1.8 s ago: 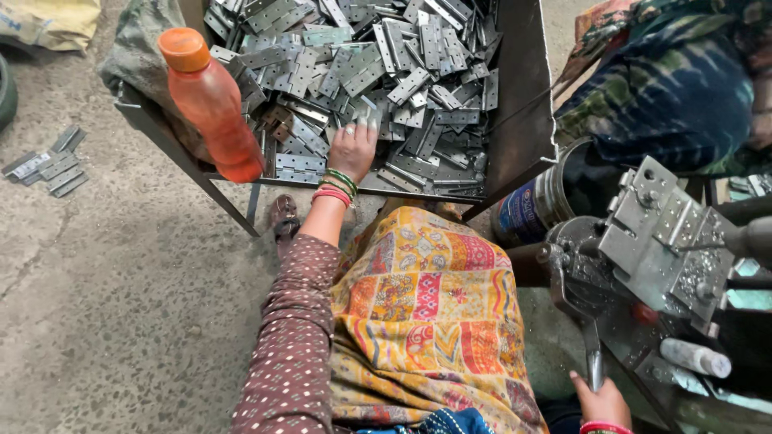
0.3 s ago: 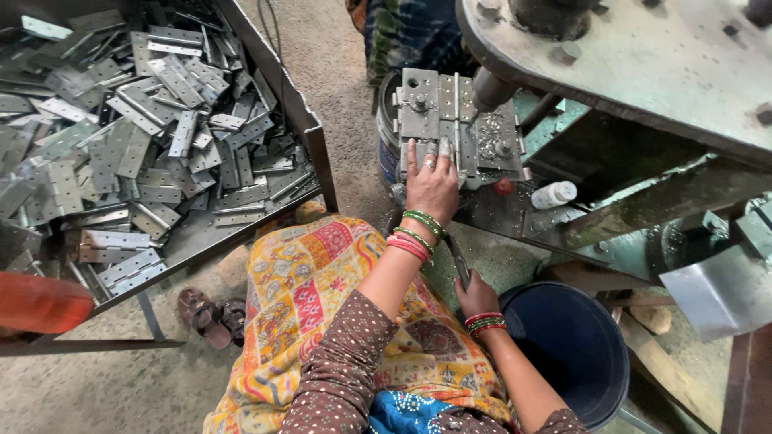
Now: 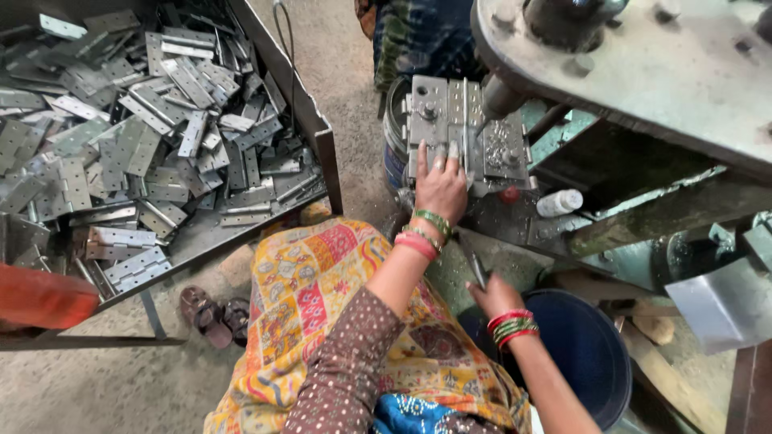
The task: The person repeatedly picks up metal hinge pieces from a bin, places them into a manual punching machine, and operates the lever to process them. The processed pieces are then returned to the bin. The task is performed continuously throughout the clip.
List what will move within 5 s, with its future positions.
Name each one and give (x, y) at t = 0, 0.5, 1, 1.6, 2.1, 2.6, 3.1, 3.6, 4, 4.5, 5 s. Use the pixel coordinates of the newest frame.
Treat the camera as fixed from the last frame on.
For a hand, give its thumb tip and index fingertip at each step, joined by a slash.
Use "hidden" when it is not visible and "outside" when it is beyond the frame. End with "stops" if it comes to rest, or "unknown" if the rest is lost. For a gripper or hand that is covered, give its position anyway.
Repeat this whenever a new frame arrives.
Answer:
steel hinge: (466, 104) (461, 91) (464, 81) hidden hidden hidden hidden hidden hidden hidden hidden
steel hinge: (464, 148) (462, 136) (466, 130) (462, 122) (466, 111) (468, 162) (469, 142) (461, 160) (467, 148) (467, 147) (468, 132)
left hand: (456, 176)/(454, 164) (459, 161)/(455, 150) (460, 163)/(456, 157) (456, 158)/(452, 155) (461, 139)/(457, 140) (465, 196)/(462, 188) (490, 157)/(487, 151) (460, 187)/(454, 158) (463, 174)/(459, 164) (462, 173)/(458, 163) (466, 156)/(460, 147)

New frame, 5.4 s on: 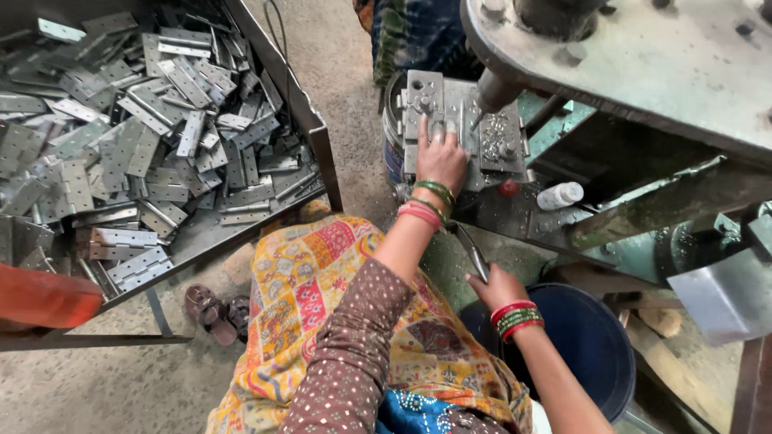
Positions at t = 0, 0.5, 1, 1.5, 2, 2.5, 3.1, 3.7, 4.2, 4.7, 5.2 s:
metal machine lever: (474, 256) (469, 262) (464, 261) (487, 240) (492, 241) (487, 243) (481, 253) (476, 255) (476, 251) (477, 262) (475, 254)
steel hinge: (461, 125) (463, 124) (459, 107) (465, 108) (465, 108) (465, 108) (465, 108) (468, 99) (465, 101) (465, 101) (464, 85)
steel hinge: (163, 217) (163, 217) (163, 217) (163, 217) (172, 201) (247, 168) (472, 162) (468, 144) (466, 144) (465, 149) (464, 130)
left hand: (456, 158)/(453, 156) (458, 164)/(455, 162) (458, 151)/(456, 153) (249, 203)/(240, 185) (191, 209)/(179, 193) (232, 188)/(227, 155) (474, 197)/(477, 168) (461, 171)/(458, 157) (460, 173)/(457, 159) (460, 174)/(456, 163) (465, 157)/(460, 149)
right hand: (468, 282)/(486, 284) (466, 284)/(480, 282) (458, 282)/(471, 276) (482, 268)/(504, 273) (486, 271)/(506, 281) (482, 268)/(503, 271) (472, 273)/(491, 273) (468, 275)/(484, 279) stops

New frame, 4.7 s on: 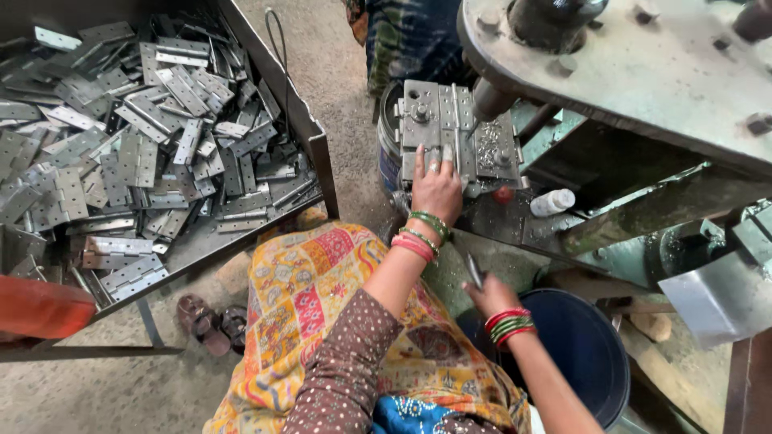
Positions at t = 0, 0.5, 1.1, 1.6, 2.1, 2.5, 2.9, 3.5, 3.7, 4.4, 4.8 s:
steel hinge: (456, 107) (456, 88) (452, 88) (454, 84) hidden hidden hidden hidden hidden hidden hidden
steel hinge: (457, 152) (456, 133) (453, 131) (457, 128) (459, 124) (459, 121) (459, 102) (469, 189) (488, 165) (465, 176) (461, 149)
left hand: (453, 177)/(448, 166) (457, 160)/(453, 151) (452, 161)/(449, 153) (452, 160)/(449, 157) (455, 150)/(450, 141) (450, 156)/(448, 156) (454, 143)/(450, 145) (463, 207)/(464, 191) (479, 181)/(480, 172) (463, 195)/(454, 180) (460, 169)/(453, 156)

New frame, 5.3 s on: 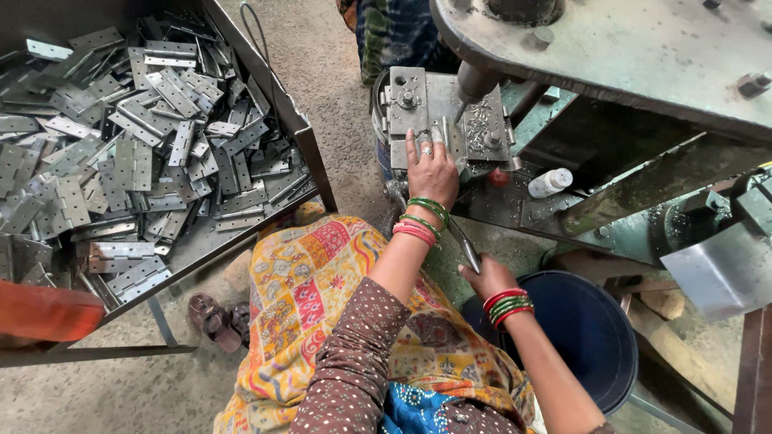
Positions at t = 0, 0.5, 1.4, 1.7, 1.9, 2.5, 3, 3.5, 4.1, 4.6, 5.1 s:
metal machine lever: (467, 247) (465, 254) (456, 256) (466, 257) (466, 258) (478, 237) (488, 235) (489, 238) (477, 241) stops
steel hinge: (445, 141) (446, 140) (449, 116) (448, 120) (448, 110) (456, 102) stops
steel hinge: (122, 257) (122, 257) (122, 257) (122, 257) (122, 257) (122, 257) (122, 257) (114, 244) (228, 176) (444, 156) (460, 171)
left hand: (447, 161)/(440, 150) (443, 160)/(437, 148) (446, 143)/(441, 138) (447, 159)/(443, 154) (449, 151)/(445, 147) (288, 184)/(280, 176) (133, 274)/(122, 260) (133, 247)/(130, 237) (217, 202)/(211, 171) (435, 172)/(451, 143) (447, 194)/(445, 169)
right hand: (462, 269)/(480, 271) (459, 274)/(475, 274) (454, 275)/(467, 273) (460, 275)/(478, 276) (463, 278)/(478, 279) (473, 262)/(497, 266) (479, 264)/(503, 271) (484, 265)/(508, 273) (474, 264)/(494, 263) stops

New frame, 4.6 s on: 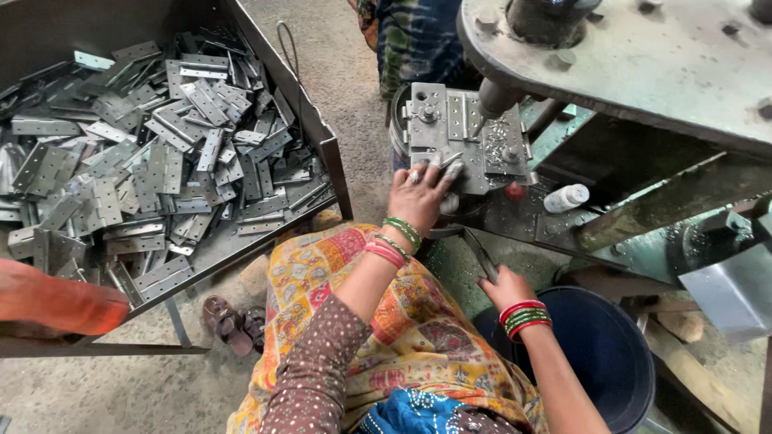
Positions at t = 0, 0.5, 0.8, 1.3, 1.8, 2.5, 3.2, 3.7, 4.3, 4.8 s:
metal machine lever: (484, 259) (485, 257) (484, 254) (479, 266) (480, 258) (479, 257) (475, 261) (481, 256) (476, 270) (469, 265)
steel hinge: (463, 118) (463, 118) (463, 118) (462, 113) (458, 109) (457, 107) (456, 100) (458, 92) hidden hidden
steel hinge: (446, 169) (462, 184) (463, 175) (464, 154) (460, 151) (460, 150) (460, 141) (461, 133) (456, 138) (459, 114)
left hand: (437, 185)/(453, 157) (449, 206)/(449, 182) (463, 206)/(460, 189) (461, 181)/(456, 161) (459, 182)/(454, 166) (457, 179)/(453, 169) (456, 163)/(454, 154) (455, 161)/(453, 159) (452, 171)/(449, 168) (454, 147)/(451, 150)
right hand: (477, 280)/(496, 281) (477, 276)/(498, 278) (476, 273)/(497, 276) (473, 285)/(490, 290) (475, 283)/(495, 284) (473, 278)/(494, 281) (471, 279)/(489, 281) (474, 279)/(495, 283) (469, 287)/(488, 286) (465, 282)/(476, 283)

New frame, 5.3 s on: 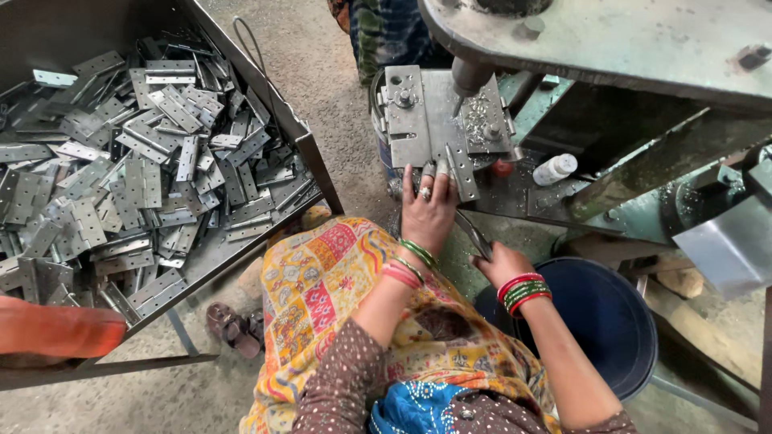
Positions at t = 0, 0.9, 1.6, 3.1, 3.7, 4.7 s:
metal machine lever: (475, 237) (465, 236) (469, 253) (471, 249) (469, 251) (490, 227)
steel hinge: (454, 174) (418, 145) (449, 136) (447, 126) (445, 115) (460, 90)
left hand: (451, 197)/(450, 180) (422, 170)/(418, 158) (450, 165)/(445, 154) (447, 148)/(444, 146) (447, 153)/(443, 151) (253, 212)/(245, 204)
right hand: (471, 260)/(493, 261) (465, 259)/(483, 258) (471, 270)/(483, 270) (469, 266)/(486, 263) (468, 270)/(482, 268) (487, 253)/(514, 257)

